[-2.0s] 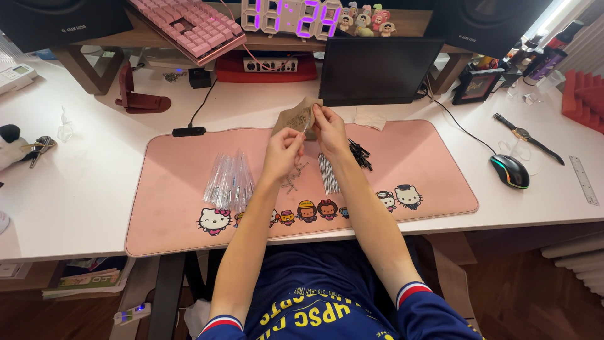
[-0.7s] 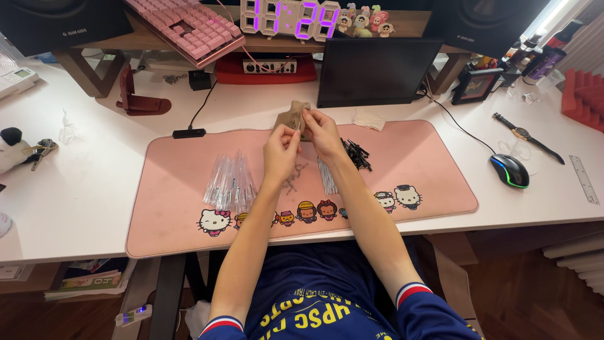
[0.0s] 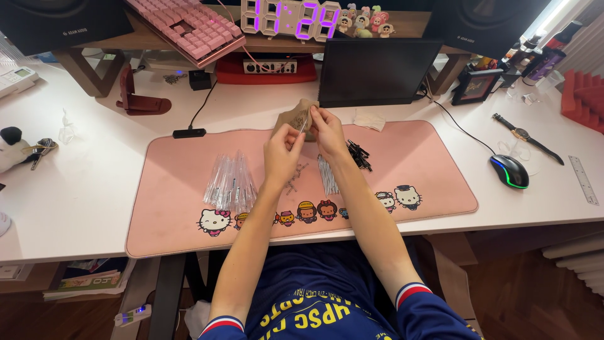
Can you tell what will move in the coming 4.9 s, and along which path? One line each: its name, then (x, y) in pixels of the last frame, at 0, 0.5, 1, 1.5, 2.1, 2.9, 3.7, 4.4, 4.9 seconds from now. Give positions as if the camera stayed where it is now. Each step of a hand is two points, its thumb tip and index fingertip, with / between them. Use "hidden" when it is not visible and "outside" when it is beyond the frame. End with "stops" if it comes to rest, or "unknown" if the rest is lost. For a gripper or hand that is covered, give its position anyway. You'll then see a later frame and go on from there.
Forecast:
brown printed cloth: (297, 117) (303, 119) (301, 131) stops
clear pen barrel: (303, 125) (297, 118) (288, 115) (289, 115) (288, 115) (288, 115) (261, 112) (267, 117) (266, 116)
small metal spring: hidden hidden hidden hidden hidden hidden (300, 143) (309, 113) (304, 114)
left hand: (303, 135)/(300, 137) (292, 129)/(293, 132) (283, 124)/(285, 128) (283, 124)/(286, 127) (283, 124)/(286, 127) (282, 124)/(285, 127) (263, 122)/(267, 122) (270, 116)/(267, 118) (271, 117)/(268, 115)
right hand: (311, 107)/(306, 110) (316, 107)/(313, 107) (305, 154)/(303, 150) (311, 170)/(309, 166) (310, 167)/(306, 160) (310, 170)/(311, 167) (306, 148)/(304, 145) (311, 114)/(313, 107) (309, 112)/(309, 106)

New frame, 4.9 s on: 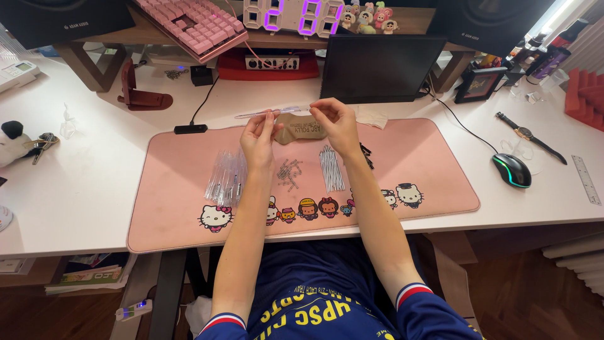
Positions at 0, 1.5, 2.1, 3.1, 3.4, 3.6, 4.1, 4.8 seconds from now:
clear pen barrel: (267, 112) (270, 114) (272, 113) (274, 114) (274, 114) (274, 114) (277, 115) (282, 116)
left hand: (271, 113)/(269, 112) (275, 113)/(272, 112) (275, 113)/(272, 114) (278, 113)/(275, 113) (279, 113)/(275, 114) (279, 114)/(276, 114) (280, 114)/(277, 113) (287, 117)/(284, 115)

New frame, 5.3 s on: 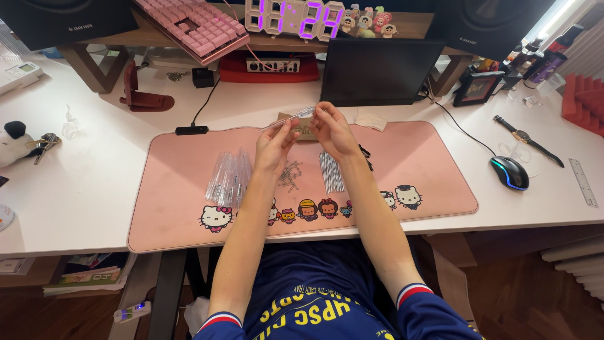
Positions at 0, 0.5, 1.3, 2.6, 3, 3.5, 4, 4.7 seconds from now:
clear pen barrel: (288, 119) (290, 120) (308, 121) (311, 205) stops
white pen refill: hidden hidden hidden hidden hidden hidden (330, 137) (296, 137)
left hand: (291, 120)/(290, 118) (291, 121)/(291, 122) (295, 121)/(298, 117) (304, 211)/(300, 204) (302, 211)/(301, 202) (299, 214)/(301, 201) (303, 216)/(303, 203) (298, 148)/(300, 154)
right hand: (318, 109)/(317, 105) (319, 108)/(317, 105) (326, 103)/(325, 99) (345, 166)/(350, 173) (345, 167)/(348, 174) (344, 167)/(347, 172) (332, 154)/(335, 156) (305, 137)/(305, 136)

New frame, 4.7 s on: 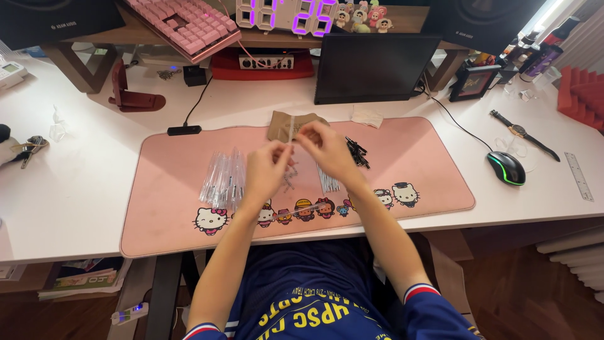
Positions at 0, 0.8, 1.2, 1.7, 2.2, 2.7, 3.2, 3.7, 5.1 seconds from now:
white pen refill: (291, 137) (287, 112) (289, 106) (293, 112) (296, 112) (301, 111) (301, 114) (301, 113) (305, 119)
left hand: (293, 148)/(295, 155) (289, 130)/(289, 132) (290, 126)/(292, 128) (295, 131)/(298, 134) (297, 133)/(298, 135) (295, 131)/(295, 133) (298, 132)/(294, 133) (297, 131)/(294, 132) (304, 134)/(302, 138)
right hand: (299, 137)/(300, 135) (315, 126)/(327, 126) (313, 114)/(319, 113) (299, 113)/(298, 111) (297, 120)/(293, 117) (303, 119)/(294, 121) (301, 119)/(293, 121) (298, 119)/(293, 121) (309, 112)/(301, 112)

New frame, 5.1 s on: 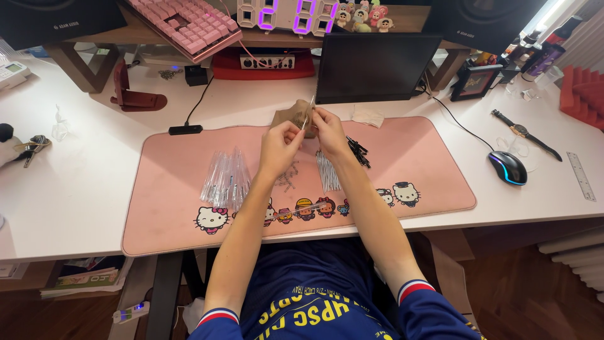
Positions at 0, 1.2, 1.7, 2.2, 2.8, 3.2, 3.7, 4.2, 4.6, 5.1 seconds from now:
left hand: (306, 133)/(304, 136) (300, 130)/(297, 131) (304, 130)/(303, 134) (303, 133)/(299, 134) (299, 128)/(296, 129) (304, 133)/(300, 133) (300, 129)/(297, 131) (305, 132)/(301, 135) (304, 132)/(301, 133) (298, 126)/(295, 126)

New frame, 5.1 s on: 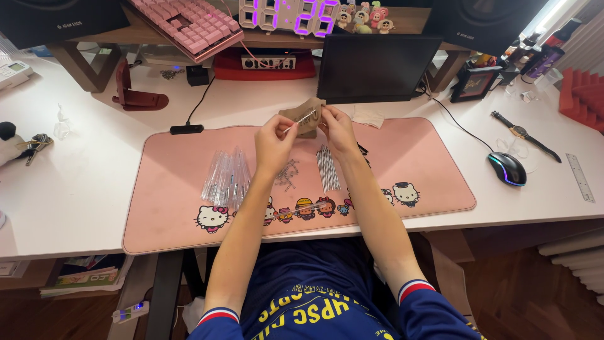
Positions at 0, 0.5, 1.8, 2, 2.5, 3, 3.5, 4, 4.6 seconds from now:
white pen refill: (299, 121) (284, 114) (300, 115) (300, 115) (305, 113) (306, 114) (302, 112) (308, 117) (306, 116)
left hand: (298, 126)/(295, 126) (280, 112)/(280, 111) (298, 123)/(297, 126) (299, 124)/(297, 125) (301, 129)/(299, 124) (302, 132)/(300, 129) (298, 133)/(295, 128) (304, 135)/(301, 131) (298, 131)/(298, 128)
right hand: (319, 107)/(313, 105) (310, 114)/(304, 112) (300, 121)/(295, 118) (300, 121)/(295, 119) (306, 117)/(298, 116) (309, 116)/(302, 116) (300, 119)/(294, 119) (313, 113)/(305, 113) (310, 113)/(303, 113)

